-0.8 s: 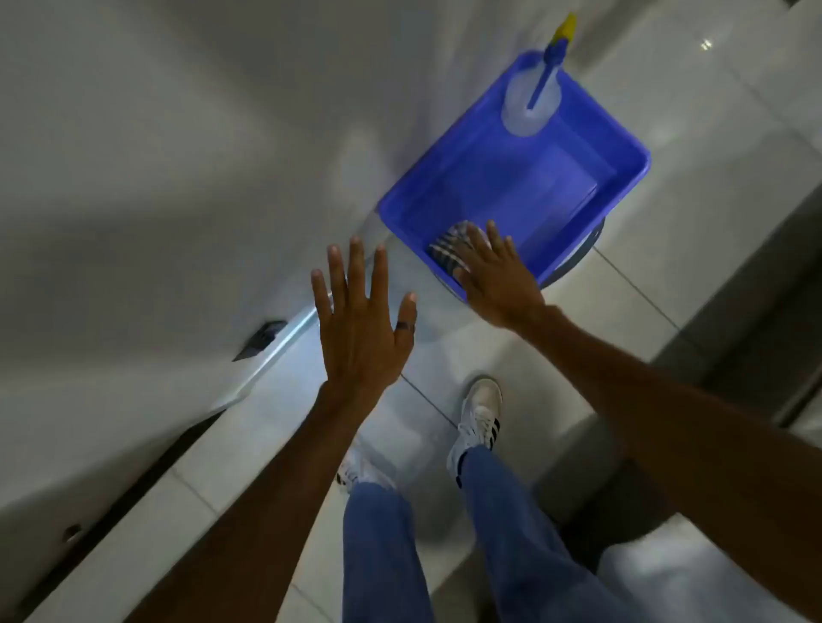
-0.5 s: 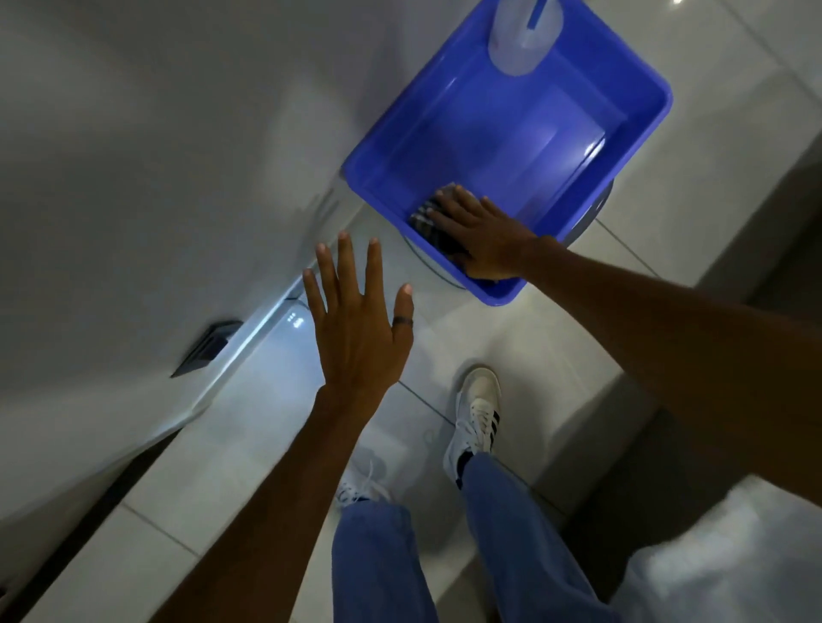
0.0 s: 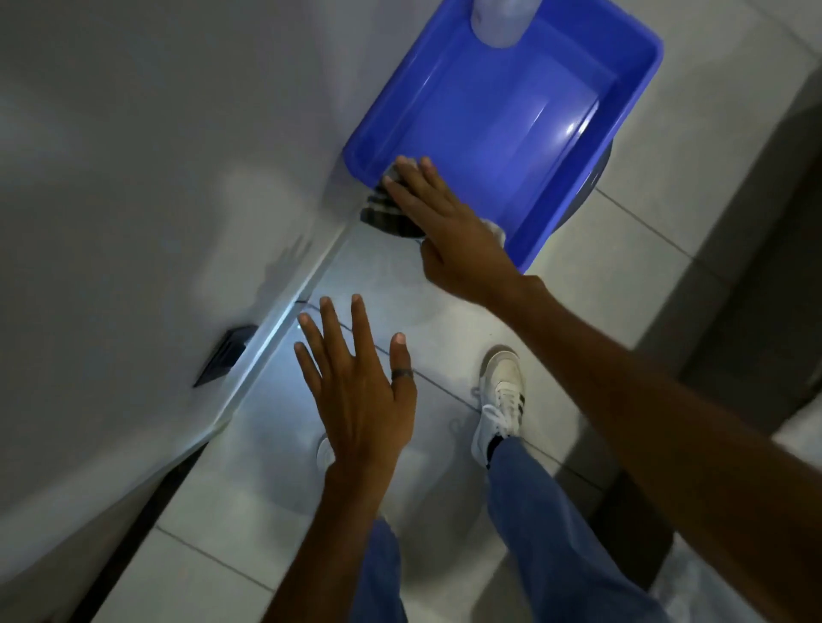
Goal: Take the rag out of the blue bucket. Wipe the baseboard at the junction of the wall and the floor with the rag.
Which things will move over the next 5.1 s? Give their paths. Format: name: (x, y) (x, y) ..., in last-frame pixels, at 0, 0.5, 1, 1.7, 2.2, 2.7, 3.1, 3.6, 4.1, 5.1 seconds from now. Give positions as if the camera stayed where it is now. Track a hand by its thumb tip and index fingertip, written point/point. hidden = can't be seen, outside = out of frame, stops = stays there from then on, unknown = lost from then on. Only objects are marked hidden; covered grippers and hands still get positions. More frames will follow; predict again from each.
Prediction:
black and white checkered rag: (403, 212) (372, 320) (366, 263) (333, 248) (341, 232) (330, 256) (350, 219) (320, 271) (341, 228) (304, 290)
left hand: (399, 335)/(349, 293) (350, 322)/(334, 275) (344, 281)/(337, 233) (330, 266)/(341, 226) (325, 256)/(344, 220) (321, 256)/(340, 222) (320, 256)/(338, 221) (315, 254)/(333, 219) (292, 305)/(306, 265) (229, 377)/(241, 344)
right hand: (434, 237)/(397, 175) (394, 300)/(361, 296) (401, 259)/(378, 241) (327, 256)/(344, 242) (332, 242)/(353, 224) (322, 266)/(344, 248) (345, 229)/(359, 212) (313, 278)/(334, 260) (345, 222)/(362, 211) (299, 302)/(316, 281)

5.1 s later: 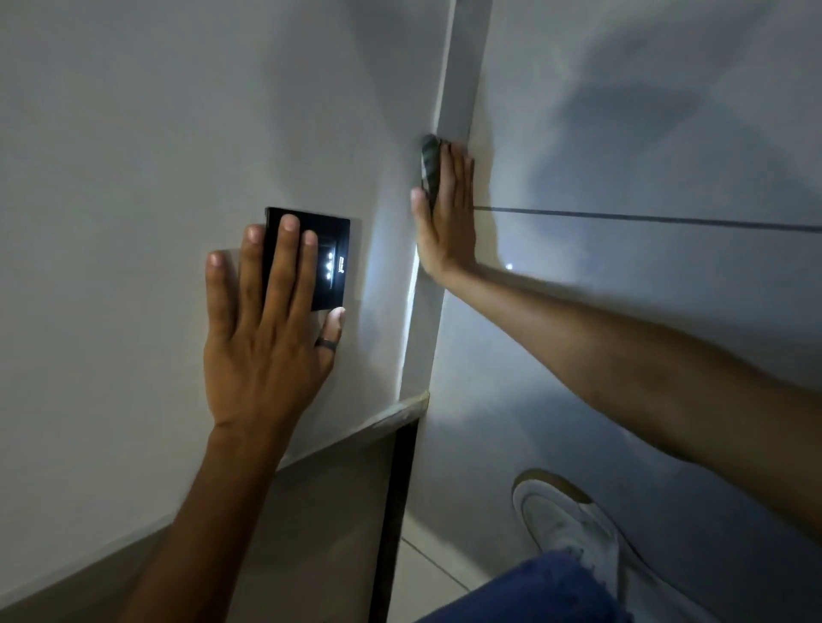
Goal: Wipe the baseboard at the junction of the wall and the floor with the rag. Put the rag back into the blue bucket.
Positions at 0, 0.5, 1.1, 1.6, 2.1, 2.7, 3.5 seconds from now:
black and white checkered rag: (432, 173) (406, 373) (423, 274) (438, 148) (412, 326) (440, 148) hidden
left hand: (330, 302)/(296, 228) (329, 303)/(300, 227) (327, 302)/(301, 219) (328, 301)/(298, 219) (325, 307)/(301, 216) (334, 256)/(296, 181) outside
right hand: (422, 185)/(450, 159) (383, 387)/(425, 344) (404, 285)/(442, 250) (422, 160)/(451, 135) (394, 338)/(431, 296) (426, 176)/(454, 139) unknown

